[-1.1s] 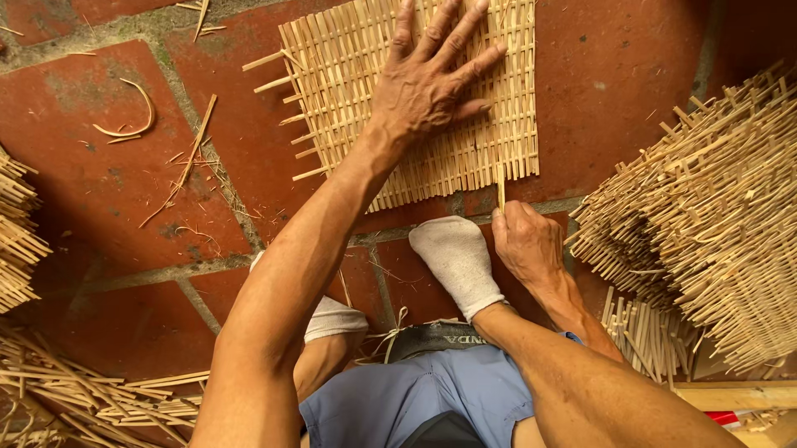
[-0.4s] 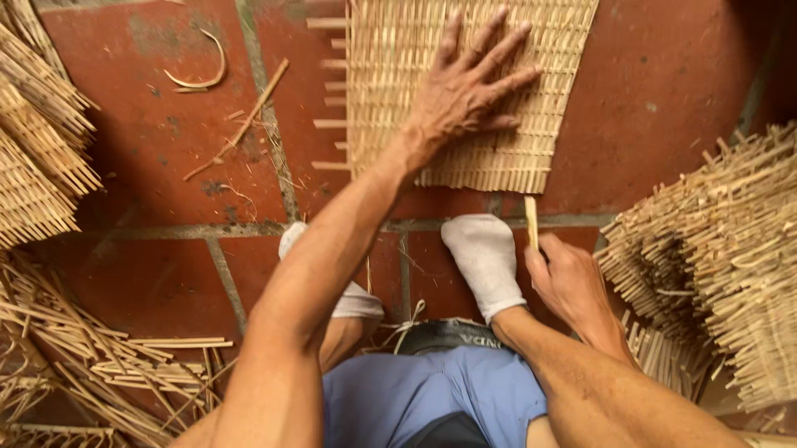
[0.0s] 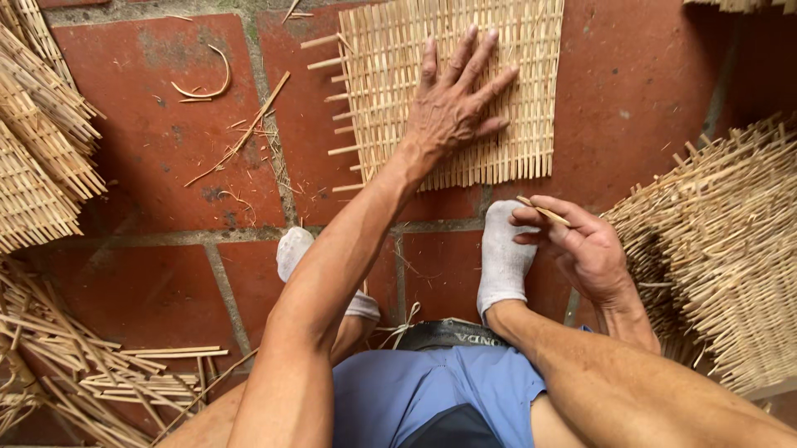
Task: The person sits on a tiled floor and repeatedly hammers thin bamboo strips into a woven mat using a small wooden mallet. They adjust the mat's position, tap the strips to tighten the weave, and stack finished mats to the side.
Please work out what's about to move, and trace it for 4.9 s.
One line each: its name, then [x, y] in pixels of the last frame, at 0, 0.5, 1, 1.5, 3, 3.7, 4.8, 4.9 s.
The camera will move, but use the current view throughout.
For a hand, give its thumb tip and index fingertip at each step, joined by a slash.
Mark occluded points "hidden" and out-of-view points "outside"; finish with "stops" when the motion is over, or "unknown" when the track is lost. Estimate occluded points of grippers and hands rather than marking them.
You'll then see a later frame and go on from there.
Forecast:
small wooden mallet: [545, 213] [522, 212] [523, 201] [488, 198] [407, 200] [406, 188] [440, 194] [451, 202]
left hand: [511, 131]/[516, 65] [505, 155]/[514, 98] [503, 146]/[513, 94] [453, 134]/[458, 74] [448, 128]/[455, 69] [443, 126]/[453, 68] [444, 132]/[450, 77] [444, 133]/[451, 74]
right hand: [548, 224]/[535, 207] [516, 203]/[515, 208] [521, 189]/[517, 198] [482, 187]/[480, 196] [400, 192]/[404, 197] [398, 179]/[399, 185] [436, 188]/[435, 195] [451, 192]/[449, 197]

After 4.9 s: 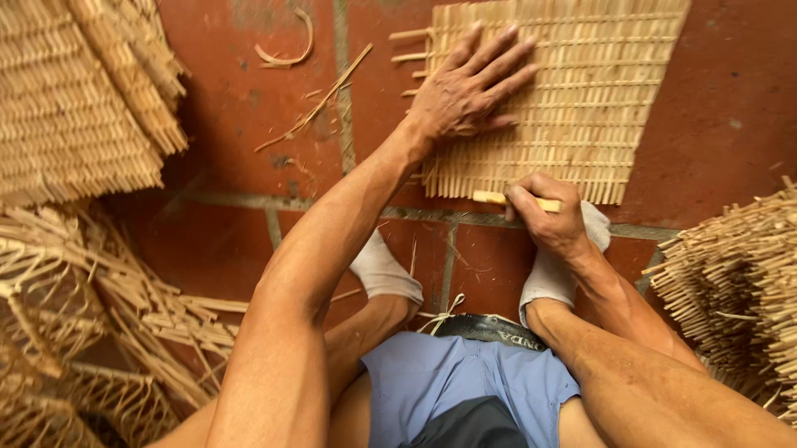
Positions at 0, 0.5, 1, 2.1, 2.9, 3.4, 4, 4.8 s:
small wooden mallet: [517, 200] [554, 203] [570, 220] [756, 29] outside outside outside [728, 3]
left hand: [518, 125]/[538, 61] [547, 142]/[555, 69] [540, 147]/[552, 79] [591, 189]/[604, 126] [595, 186]/[605, 122] [591, 182]/[594, 113] [562, 156]/[550, 89] [527, 127]/[519, 81]
right hand: [518, 190]/[515, 195] [546, 194]/[545, 201] [573, 209]/[567, 212] outside/[739, 47] outside outside outside outside

